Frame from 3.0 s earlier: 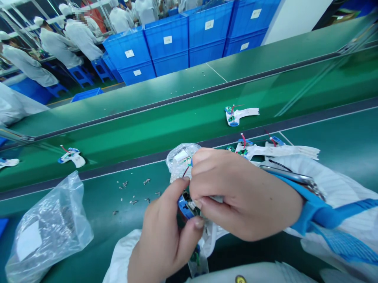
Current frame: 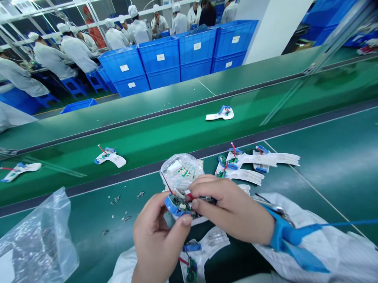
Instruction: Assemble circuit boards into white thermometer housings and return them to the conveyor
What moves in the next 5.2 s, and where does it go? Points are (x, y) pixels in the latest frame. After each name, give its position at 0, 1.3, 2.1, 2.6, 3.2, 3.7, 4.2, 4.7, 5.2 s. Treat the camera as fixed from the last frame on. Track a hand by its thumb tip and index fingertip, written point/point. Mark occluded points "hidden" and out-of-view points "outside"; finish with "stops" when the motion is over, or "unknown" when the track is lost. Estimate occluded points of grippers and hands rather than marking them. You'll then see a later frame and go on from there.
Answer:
white thermometer housing with circuit board: (192, 208) (197, 223) (205, 126) (275, 103) stops
white thermometer housing with circuit board: (110, 156) (110, 156) (110, 156) (130, 174) (182, 221) hidden hidden hidden hidden
left hand: (188, 209)/(183, 199) (193, 229)/(186, 194) (193, 218)/(179, 182) (166, 202)/(165, 190) (190, 218)/(194, 204) (162, 217)/(167, 196) (169, 226)/(174, 201) (164, 213)/(173, 197) (167, 228)/(163, 192)
right hand: (191, 196)/(194, 209) (198, 211)/(214, 230) (204, 114)/(210, 120) unknown

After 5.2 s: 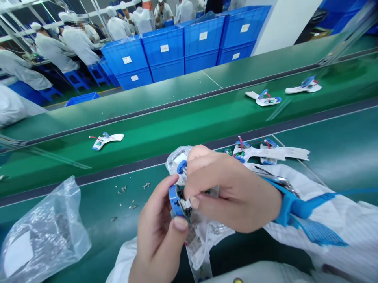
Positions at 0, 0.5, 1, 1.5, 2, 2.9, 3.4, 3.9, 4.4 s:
white thermometer housing with circuit board: hidden (196, 213) (193, 212) (176, 205) (179, 200) (218, 101) stops
white thermometer housing with circuit board: (107, 140) (107, 140) (107, 140) (107, 140) (107, 140) (144, 133) (202, 228) outside (198, 263)
left hand: (179, 212)/(174, 178) (182, 215)/(177, 180) (192, 214)/(176, 182) (181, 202)/(161, 180) (183, 201)/(168, 175) (169, 193)/(163, 176) (177, 188)/(191, 193) outside/(217, 282) (175, 278)/(175, 231)
right hand: (191, 190)/(201, 213) (196, 190)/(210, 213) (193, 198)/(215, 216) (182, 193)/(193, 216) (186, 191)/(189, 207) (147, 135)/(148, 132) (213, 181)/(198, 189) (238, 230)/(224, 244) (226, 255)/(213, 247)

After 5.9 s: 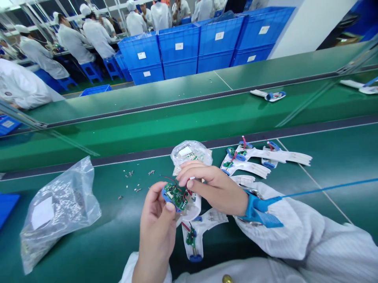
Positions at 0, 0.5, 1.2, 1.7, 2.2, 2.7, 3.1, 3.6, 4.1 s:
white thermometer housing with circuit board: (188, 203) (190, 214) (197, 222) (197, 223) (194, 220) (140, 224) (99, 233) (85, 224) (107, 208)
left hand: (172, 199)/(167, 185) (183, 210)/(173, 189) (191, 221)/(185, 186) (194, 223)/(189, 200) (201, 233)/(172, 182) (164, 251)/(165, 244) (124, 249)/(125, 238) (116, 225)/(113, 222) (143, 224)/(141, 219)
right hand: (185, 180)/(180, 188) (191, 195)/(215, 206) (198, 202)/(221, 208) (197, 213)/(217, 217) (193, 205)/(217, 212) (160, 179)/(158, 184) (126, 182)/(128, 177) (124, 185)/(121, 188) (151, 226)/(128, 226)

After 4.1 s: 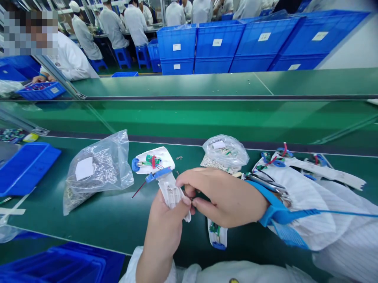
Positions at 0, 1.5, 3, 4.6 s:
white thermometer housing with circuit board: (161, 170) (186, 164) (193, 165) (218, 108)
white thermometer housing with circuit board: (217, 232) (217, 232) (217, 232) (227, 216)
left hand: (192, 193)/(185, 190) (213, 191)/(205, 181) unknown
right hand: (197, 197)/(176, 191) (215, 184)/(217, 197) (210, 181)/(213, 187) (247, 222)/(231, 200)

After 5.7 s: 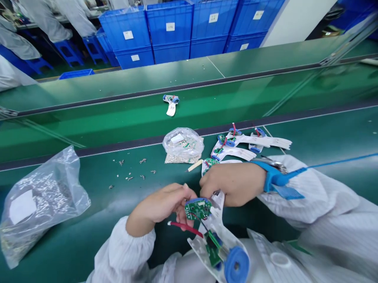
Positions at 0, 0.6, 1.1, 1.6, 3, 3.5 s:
white thermometer housing with circuit board: (217, 236) (224, 238) (218, 207) (196, 193) (197, 196) (193, 195)
left hand: (193, 183)/(197, 208) (199, 214)/(198, 211) (187, 219)/(197, 190) (178, 195)/(182, 174) (189, 202)/(182, 169) (191, 202)/(184, 174)
right hand: (217, 201)/(217, 209) (224, 202)/(216, 215) (224, 247)/(202, 226) (201, 200)/(186, 196) (195, 183)/(215, 199) (198, 188)/(218, 206)

